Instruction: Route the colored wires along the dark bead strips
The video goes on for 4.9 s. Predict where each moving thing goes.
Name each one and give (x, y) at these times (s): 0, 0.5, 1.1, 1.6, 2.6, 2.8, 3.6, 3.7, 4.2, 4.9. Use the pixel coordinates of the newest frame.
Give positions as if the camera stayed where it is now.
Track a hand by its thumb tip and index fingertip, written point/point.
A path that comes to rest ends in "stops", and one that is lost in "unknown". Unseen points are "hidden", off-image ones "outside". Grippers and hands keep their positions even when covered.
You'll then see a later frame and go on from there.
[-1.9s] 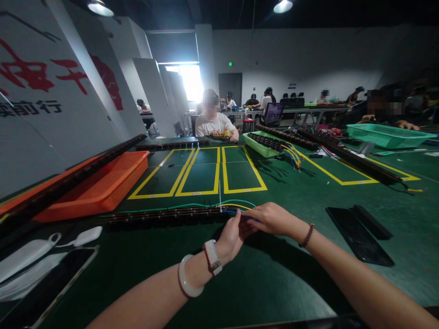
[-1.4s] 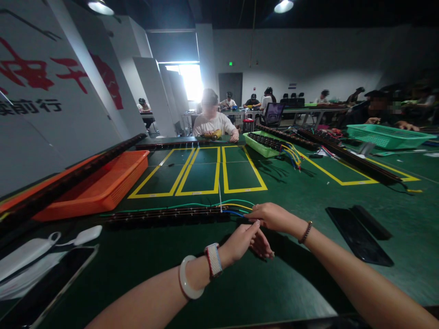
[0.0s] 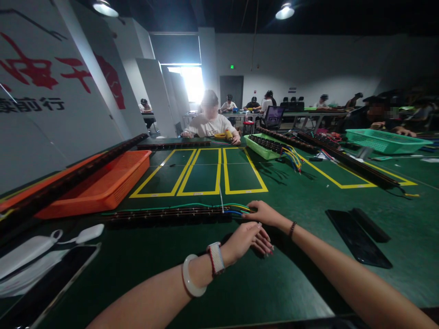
bundle of colored wires: (237, 210) (236, 211) (234, 212) (236, 214) (241, 215) (242, 215) (244, 217) (244, 217) (242, 215) (235, 213)
left hand: (263, 223)/(269, 240) (246, 209)/(260, 218) (246, 210)/(247, 213) (242, 210)/(248, 210) (242, 207)/(252, 207) (243, 207)/(252, 208) (238, 205)/(252, 204) (238, 206)/(252, 206) (241, 207)/(249, 212) (244, 212)/(247, 213)
right hand: (243, 217)/(246, 216) (247, 213)/(251, 219) (248, 216)/(244, 214) (252, 210)/(247, 207) (255, 215)/(253, 217) (254, 215)/(255, 218) (250, 219)/(254, 233) (250, 222)/(255, 233) (249, 222)/(250, 222) (250, 229)/(251, 220)

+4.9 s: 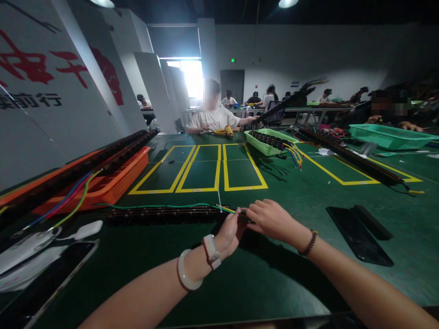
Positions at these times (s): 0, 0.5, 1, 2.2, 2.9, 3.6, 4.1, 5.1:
right hand: (248, 226)/(249, 217) (252, 220)/(252, 219) (250, 205)/(252, 207) (247, 203)/(246, 202) (253, 220)/(252, 221) (251, 204)/(250, 208) (251, 209)/(250, 212) (254, 205)/(252, 202)

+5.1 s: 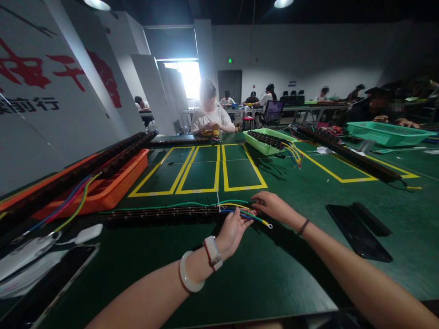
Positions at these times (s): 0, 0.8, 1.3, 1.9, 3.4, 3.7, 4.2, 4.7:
left hand: (238, 206)/(246, 209) (238, 204)/(247, 207) (239, 204)/(250, 209) (239, 205)/(250, 207) (238, 206)/(249, 211) (250, 209)/(264, 231) (255, 212)/(264, 230) (255, 213)/(263, 230)
right hand: (254, 204)/(252, 202) (246, 191)/(246, 193) (252, 198)/(252, 197) (260, 220)/(263, 221) (255, 227)/(243, 216) (257, 215)/(252, 219) (263, 220)/(260, 228) (248, 200)/(246, 201)

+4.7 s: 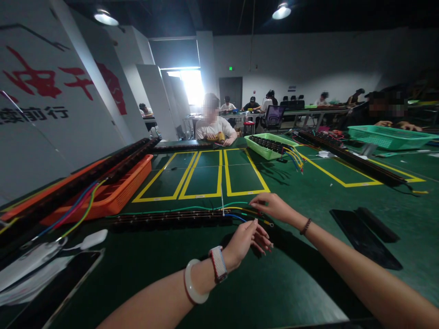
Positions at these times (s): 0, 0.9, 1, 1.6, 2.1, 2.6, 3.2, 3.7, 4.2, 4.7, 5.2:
bundle of colored wires: (243, 212) (233, 211) (233, 211) (232, 212) (230, 212) (228, 213) (228, 215) (243, 218) (243, 218) (243, 218) (239, 216)
left hand: (259, 218)/(267, 235) (259, 218)/(265, 235) (259, 218)/(266, 234) (259, 219)/(266, 234) (242, 211)/(257, 217) (238, 211)/(246, 212) (240, 211)/(248, 210) (240, 212)/(252, 211) (239, 209)/(253, 208) (237, 207)/(250, 206) (241, 209)/(249, 212)
right hand: (252, 205)/(249, 206) (236, 222)/(240, 210) (236, 221)/(239, 210) (236, 221)/(242, 222) (243, 214)/(247, 218) (242, 218)/(240, 217) (245, 224)/(237, 214) (249, 212)/(258, 223) (250, 217)/(248, 225) (245, 219)/(248, 226) (247, 220)/(247, 217)

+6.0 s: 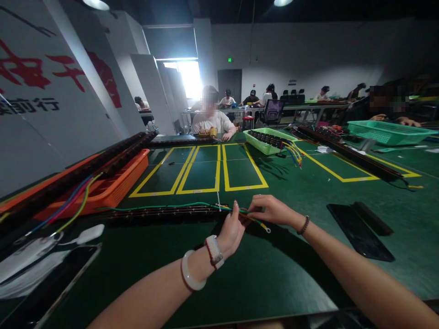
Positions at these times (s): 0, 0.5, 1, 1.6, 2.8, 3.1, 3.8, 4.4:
bundle of colored wires: (241, 213) (242, 214) (241, 214) (242, 213) (235, 206) (233, 206) (241, 209) (241, 210)
right hand: (249, 215)/(251, 216) (247, 197)/(247, 199) (248, 205)/(243, 204) (244, 200)/(240, 199) (248, 221)/(251, 217) (251, 219)/(250, 218) (251, 206)/(253, 211) (251, 208)/(256, 212)

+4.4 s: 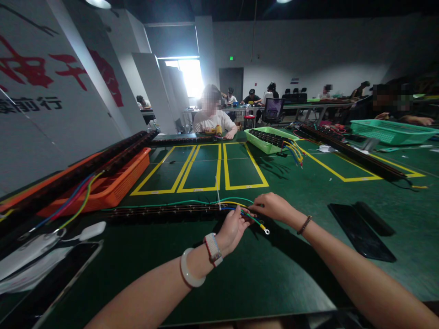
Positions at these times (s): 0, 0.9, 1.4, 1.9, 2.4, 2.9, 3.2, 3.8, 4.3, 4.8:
left hand: (241, 205)/(246, 210) (243, 205)/(252, 207) (243, 205)/(251, 216) (241, 205)/(251, 215) (241, 205)/(248, 211) (246, 205)/(256, 214) (261, 216)/(264, 240) (264, 219)/(265, 242) stops
right hand: (251, 206)/(256, 211) (261, 216)/(264, 220) (260, 211)/(262, 211) (255, 201)/(260, 206) (257, 224)/(250, 217) (257, 212)/(248, 212) (257, 216)/(250, 221) (259, 221)/(254, 228) (254, 196)/(257, 199) (249, 202)/(248, 202)

